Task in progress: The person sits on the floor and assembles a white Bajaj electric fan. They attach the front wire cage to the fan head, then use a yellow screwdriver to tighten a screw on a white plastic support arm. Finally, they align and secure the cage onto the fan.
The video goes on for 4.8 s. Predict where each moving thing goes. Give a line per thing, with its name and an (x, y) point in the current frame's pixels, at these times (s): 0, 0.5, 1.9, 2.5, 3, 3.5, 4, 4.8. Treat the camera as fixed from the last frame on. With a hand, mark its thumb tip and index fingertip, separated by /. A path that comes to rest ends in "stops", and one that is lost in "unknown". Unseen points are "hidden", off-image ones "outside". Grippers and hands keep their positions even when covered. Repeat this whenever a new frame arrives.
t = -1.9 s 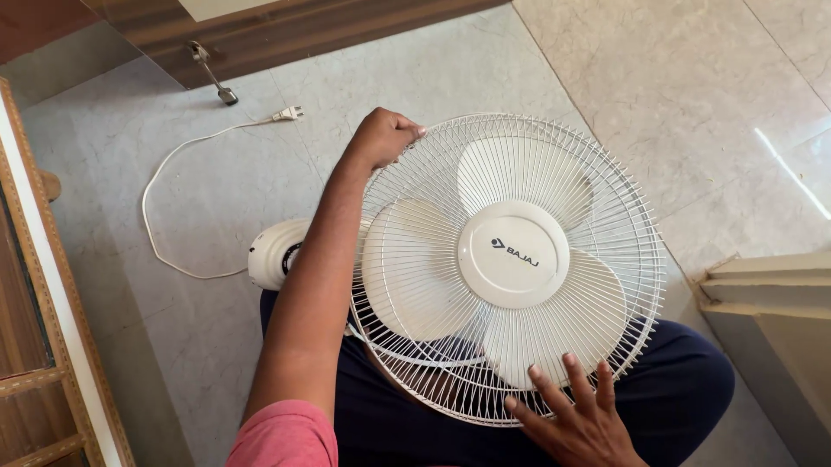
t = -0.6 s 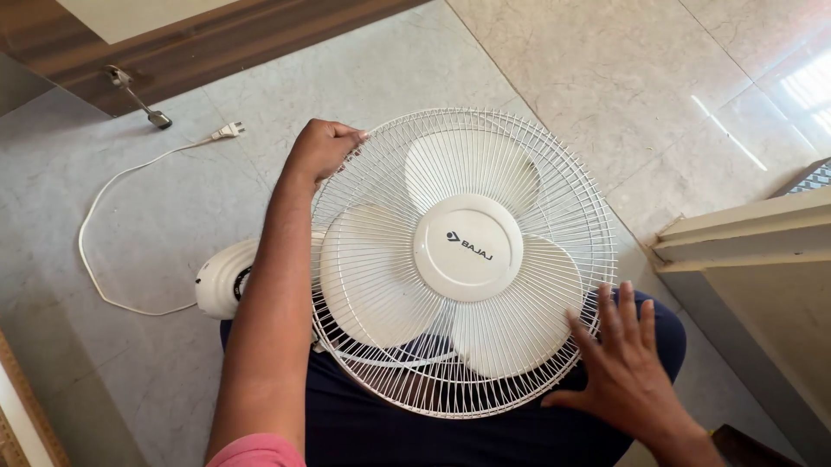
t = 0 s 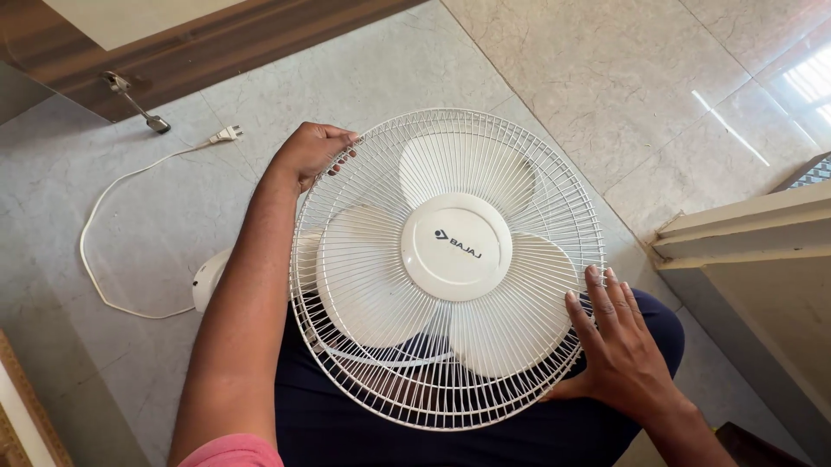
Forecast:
white electric fan body with blades: (418, 262) (430, 258) (429, 256) (422, 253) (420, 250) (423, 250) (419, 245) (417, 245)
left hand: (358, 136)/(364, 142) (363, 131)/(366, 139) (356, 131)/(363, 138) (356, 126)/(361, 133) (359, 122)/(364, 130) (366, 119)/(363, 132) (365, 114)/(364, 130) (370, 125)/(367, 133)
right hand: (543, 402)/(570, 293) (545, 400)/(558, 287) (545, 387)/(566, 298) (583, 97)/(565, 101) (526, 94)/(508, 104) (518, 107)/(520, 114) (523, 104)/(533, 115) (523, 109)/(529, 110)

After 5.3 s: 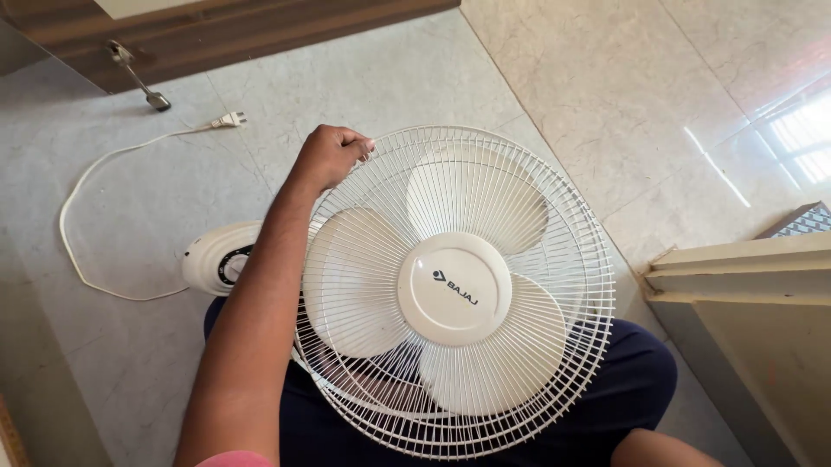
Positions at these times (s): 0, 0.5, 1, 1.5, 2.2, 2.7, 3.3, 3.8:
white front wire fan cage with Bajaj logo: (453, 288) (457, 266) (457, 272) (448, 268) (445, 299) (451, 297) (463, 271) (463, 278)
left hand: (370, 145)/(367, 152) (366, 142)/(362, 152) (367, 145)/(362, 155) (364, 143)/(363, 148) (367, 139)/(360, 151) (372, 138)/(367, 147) (377, 157)/(374, 164) (370, 158)/(375, 167)
right hand: (588, 294)/(584, 272) (582, 339)/(575, 313) (644, 282)/(634, 256) (557, 214)/(544, 231) (591, 215)/(575, 220) (547, 374)/(594, 282) (562, 290)/(610, 278) (563, 292)/(605, 288)

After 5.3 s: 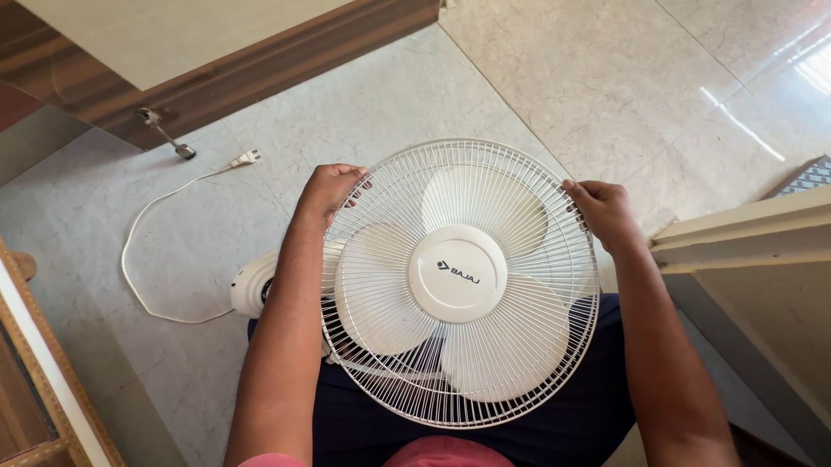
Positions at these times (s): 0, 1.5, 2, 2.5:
white front wire fan cage with Bajaj logo: (457, 274) (456, 290) (455, 291) (450, 285)
left hand: (363, 171)/(371, 177) (365, 174)/(372, 183) (382, 171)/(374, 181) (382, 172)/(373, 192)
right hand: (567, 182)/(564, 191) (576, 190)/(573, 202) (575, 198)/(573, 204) (582, 203)/(580, 196)

